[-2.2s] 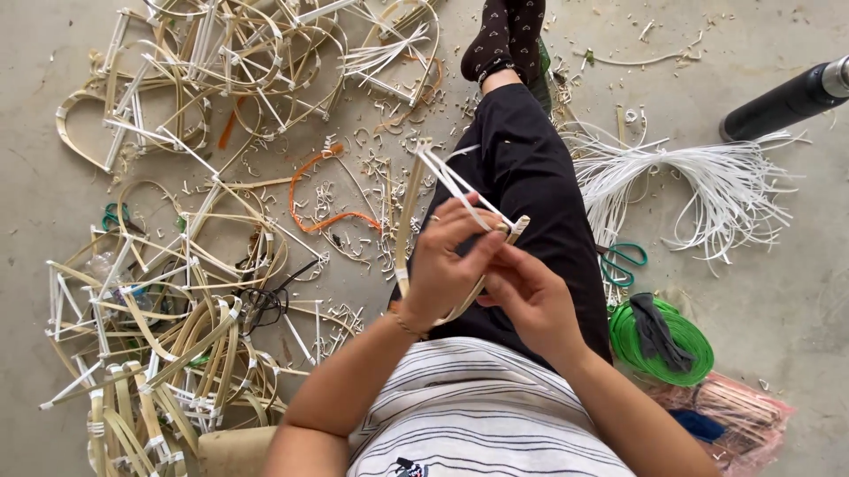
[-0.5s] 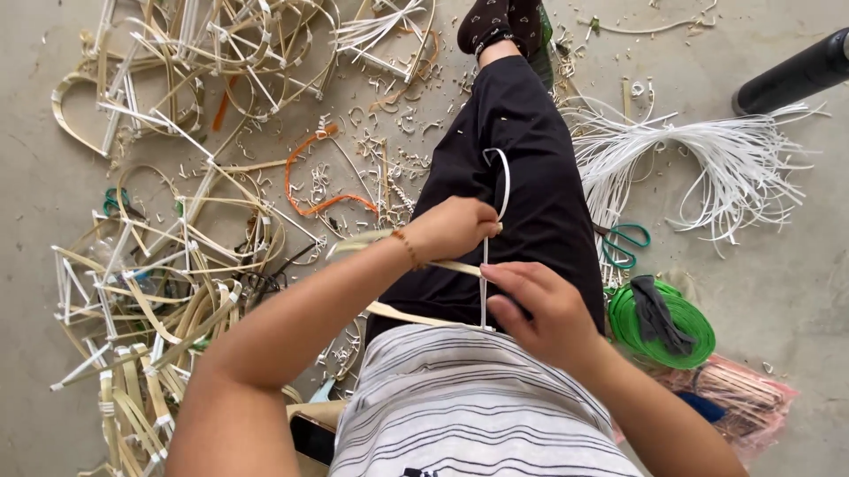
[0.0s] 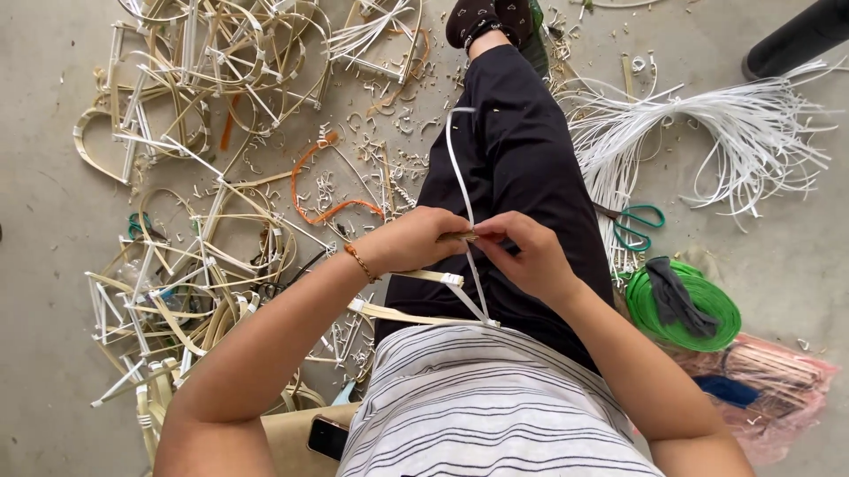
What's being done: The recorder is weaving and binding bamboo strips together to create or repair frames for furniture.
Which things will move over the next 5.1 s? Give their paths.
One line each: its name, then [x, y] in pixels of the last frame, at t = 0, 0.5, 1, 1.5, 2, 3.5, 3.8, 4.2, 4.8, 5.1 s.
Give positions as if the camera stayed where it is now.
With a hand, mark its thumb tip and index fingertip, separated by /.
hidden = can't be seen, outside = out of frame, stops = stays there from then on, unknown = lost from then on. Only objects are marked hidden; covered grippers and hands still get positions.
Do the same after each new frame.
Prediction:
U-shaped bamboo frame with double white crossbar: [424, 289] [424, 286] [437, 289] [438, 292] [435, 284] [435, 280] [438, 276] [440, 272] [434, 286] [437, 283]
white plastic binding strip: [458, 172] [473, 187] [508, 164] [444, 164] [557, 239] [571, 181] [580, 250] [539, 314] [497, 170] [500, 177]
left hand: [466, 251]/[467, 241] [474, 247]/[479, 247] [480, 247]/[478, 227] [476, 263]/[476, 256] [475, 245]/[484, 237] [496, 248]/[498, 225] [492, 238]/[494, 233] [497, 234]/[477, 231] [502, 279]/[496, 266] [499, 261]/[505, 248]
right hand: [478, 247]/[478, 228] [489, 243]/[492, 232] [494, 216]/[502, 218] [463, 223]/[473, 220] [503, 273]/[500, 263] [532, 225]/[521, 233] [527, 275]/[513, 267] [513, 255]/[505, 244] [498, 230]/[499, 241] [515, 259]/[515, 254]

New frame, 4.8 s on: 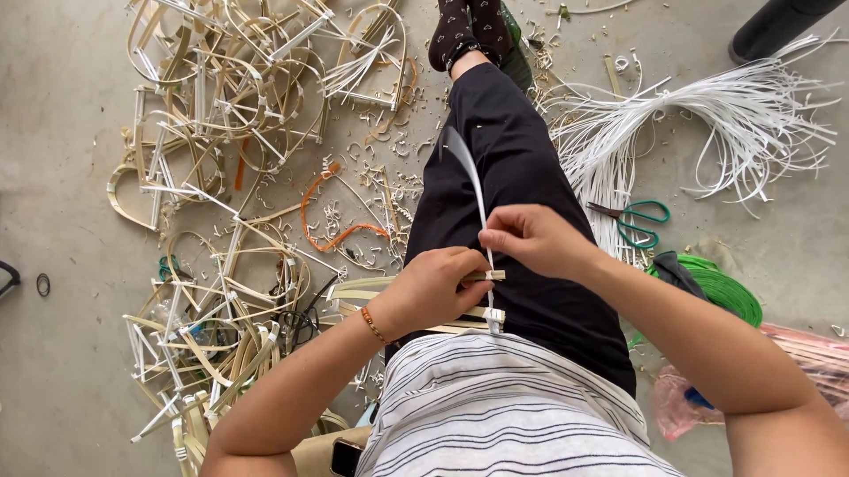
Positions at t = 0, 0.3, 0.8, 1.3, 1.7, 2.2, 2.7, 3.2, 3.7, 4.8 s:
U-shaped bamboo frame with double white crossbar: [424, 302] [427, 299] [425, 293] [424, 297] [427, 291] [435, 291] [436, 289] [434, 292] [437, 293] [429, 302]
white plastic binding strip: [475, 186] [474, 191] [589, 304] [489, 272] [505, 196] [495, 242] [512, 237] [497, 233] [492, 229] [509, 181]
left hand: [489, 289]/[483, 277] [484, 271]/[490, 258] [479, 254]/[485, 242] [494, 273]/[480, 264] [484, 255]/[469, 246] [484, 249]/[469, 240] [468, 246]/[473, 241] [483, 247]/[468, 241] [481, 259]/[483, 248] [481, 269]/[490, 251]
right hand: [482, 242]/[486, 252] [497, 268]/[498, 264] [507, 275]/[500, 268] [493, 236]/[486, 264] [561, 193]/[550, 184] [496, 249]/[486, 250] [496, 254]/[497, 240] [484, 251]/[474, 214] [485, 221]/[486, 227] [528, 140]/[517, 150]

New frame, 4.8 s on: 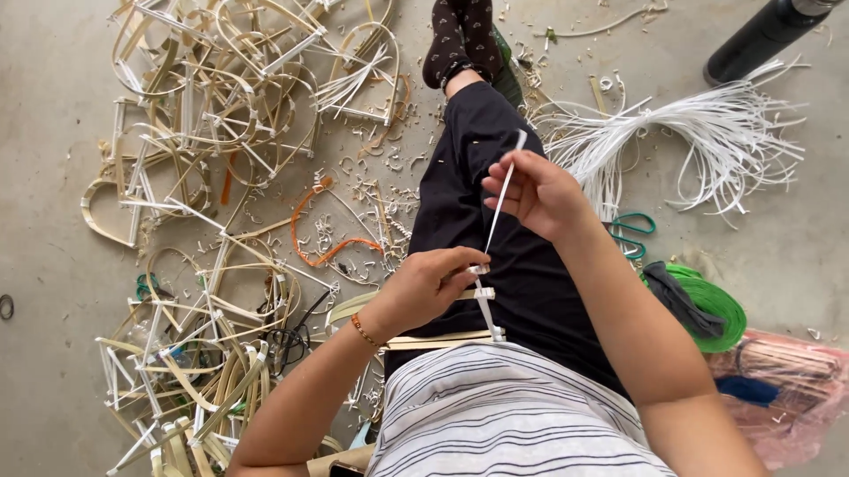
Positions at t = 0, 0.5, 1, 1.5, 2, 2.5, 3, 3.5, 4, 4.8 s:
U-shaped bamboo frame with double white crossbar: [424, 311] [439, 320] [432, 324] [415, 272] [436, 323] [448, 303] [464, 292] [527, 312] [527, 307] [442, 295]
white plastic binding strip: [503, 192] [507, 226] [480, 187] [493, 199] [522, 209] hidden hidden hidden hidden hidden
green-handled scissors: [627, 235] [627, 235] [624, 261] [628, 249] [502, 270] [613, 242] hidden hidden hidden [611, 267]
left hand: [477, 278]/[485, 261] [474, 278]/[488, 268] [405, 243]/[410, 213] [459, 201]/[470, 195] [460, 207]/[472, 205] [398, 188]/[414, 185] [441, 286]/[435, 239] [465, 352]/[467, 306] [461, 353]/[464, 315] [405, 234]/[372, 181]
right hand: [521, 152]/[511, 162] [516, 166]/[505, 174] [617, 270]/[605, 250] [603, 238]/[606, 222] [490, 261]/[479, 260] [622, 246]/[632, 231] [587, 252]/[578, 221] [586, 259]/[577, 223] [581, 266]/[556, 232] [548, 281]/[545, 251]

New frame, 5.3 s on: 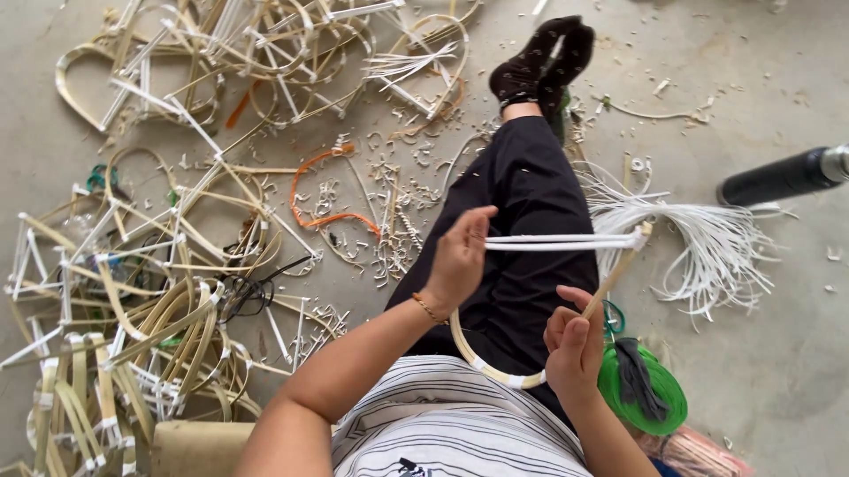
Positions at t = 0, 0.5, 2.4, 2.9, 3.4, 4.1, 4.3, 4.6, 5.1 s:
U-shaped bamboo frame with double white crossbar: [537, 298] [467, 205] hidden hidden [177, 321] stops
U-shaped bamboo frame with single white crossbar: hidden hidden hidden hidden hidden [329, 354] [279, 363] [267, 328] [395, 310]
tangled black strip: [248, 291] [248, 291] [248, 291] [248, 291] [248, 291] [396, 284] [387, 292] [378, 294] [494, 179]
left hand: [484, 217]/[493, 209] [435, 226]/[446, 214] unknown
right hand: [582, 321]/[559, 290] [628, 279]/[609, 254] [761, 421]/[750, 412] [762, 416]/[756, 403] [704, 379]/[689, 359] [620, 346]/[608, 330] [607, 339]/[596, 325] [582, 325]/[571, 311] [493, 248]/[488, 248]

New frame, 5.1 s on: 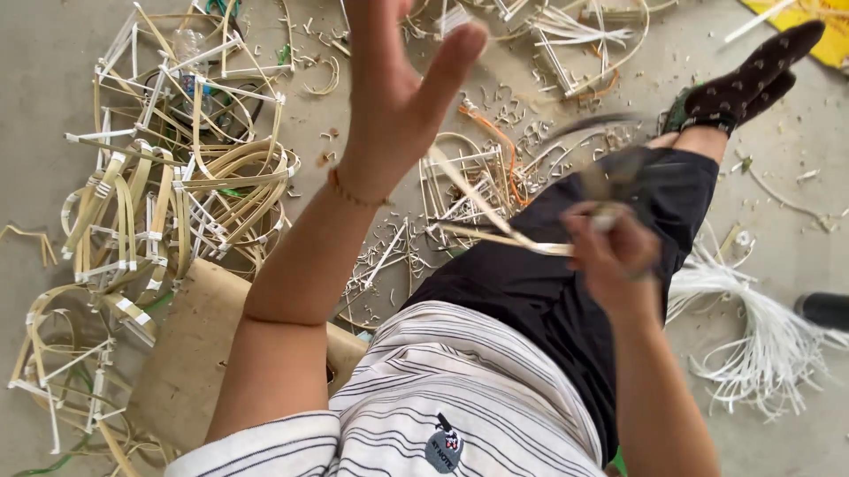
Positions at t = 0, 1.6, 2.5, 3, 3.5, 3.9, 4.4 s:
U-shaped bamboo frame with single white crossbar: [497, 219] [779, 262] [583, 289] [617, 287] [666, 285] stops
black thermos bottle: [823, 311] [823, 311] [823, 311] outside [836, 404] [710, 436] [650, 386]
right hand: [586, 226]/[579, 224] outside/[813, 273] [797, 367]/[834, 383] outside [841, 394]/outside [667, 409]/[735, 419] [636, 383]/[705, 383]

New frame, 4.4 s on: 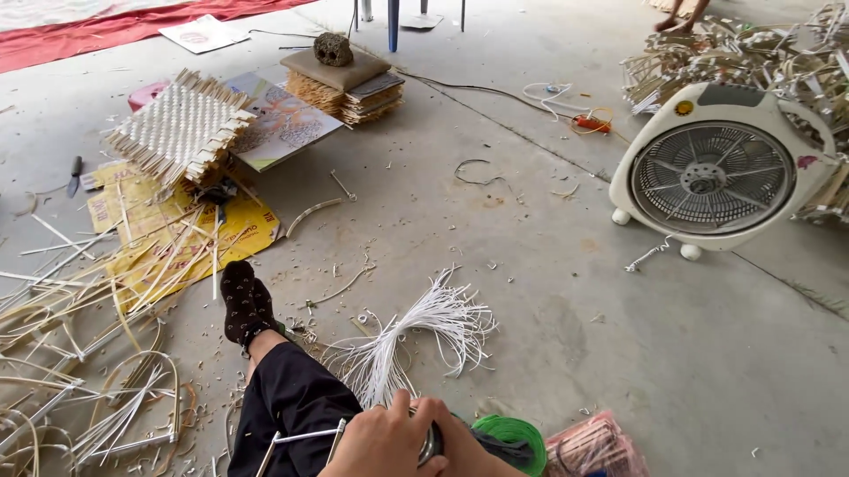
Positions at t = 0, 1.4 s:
black thermos bottle: [427, 440] [448, 409]
steel thermos cap: [424, 440] [373, 417]
left hand: [440, 473]/[423, 404] [404, 441]/[387, 396]
right hand: [412, 462]/[417, 403] [432, 448]/[454, 374]

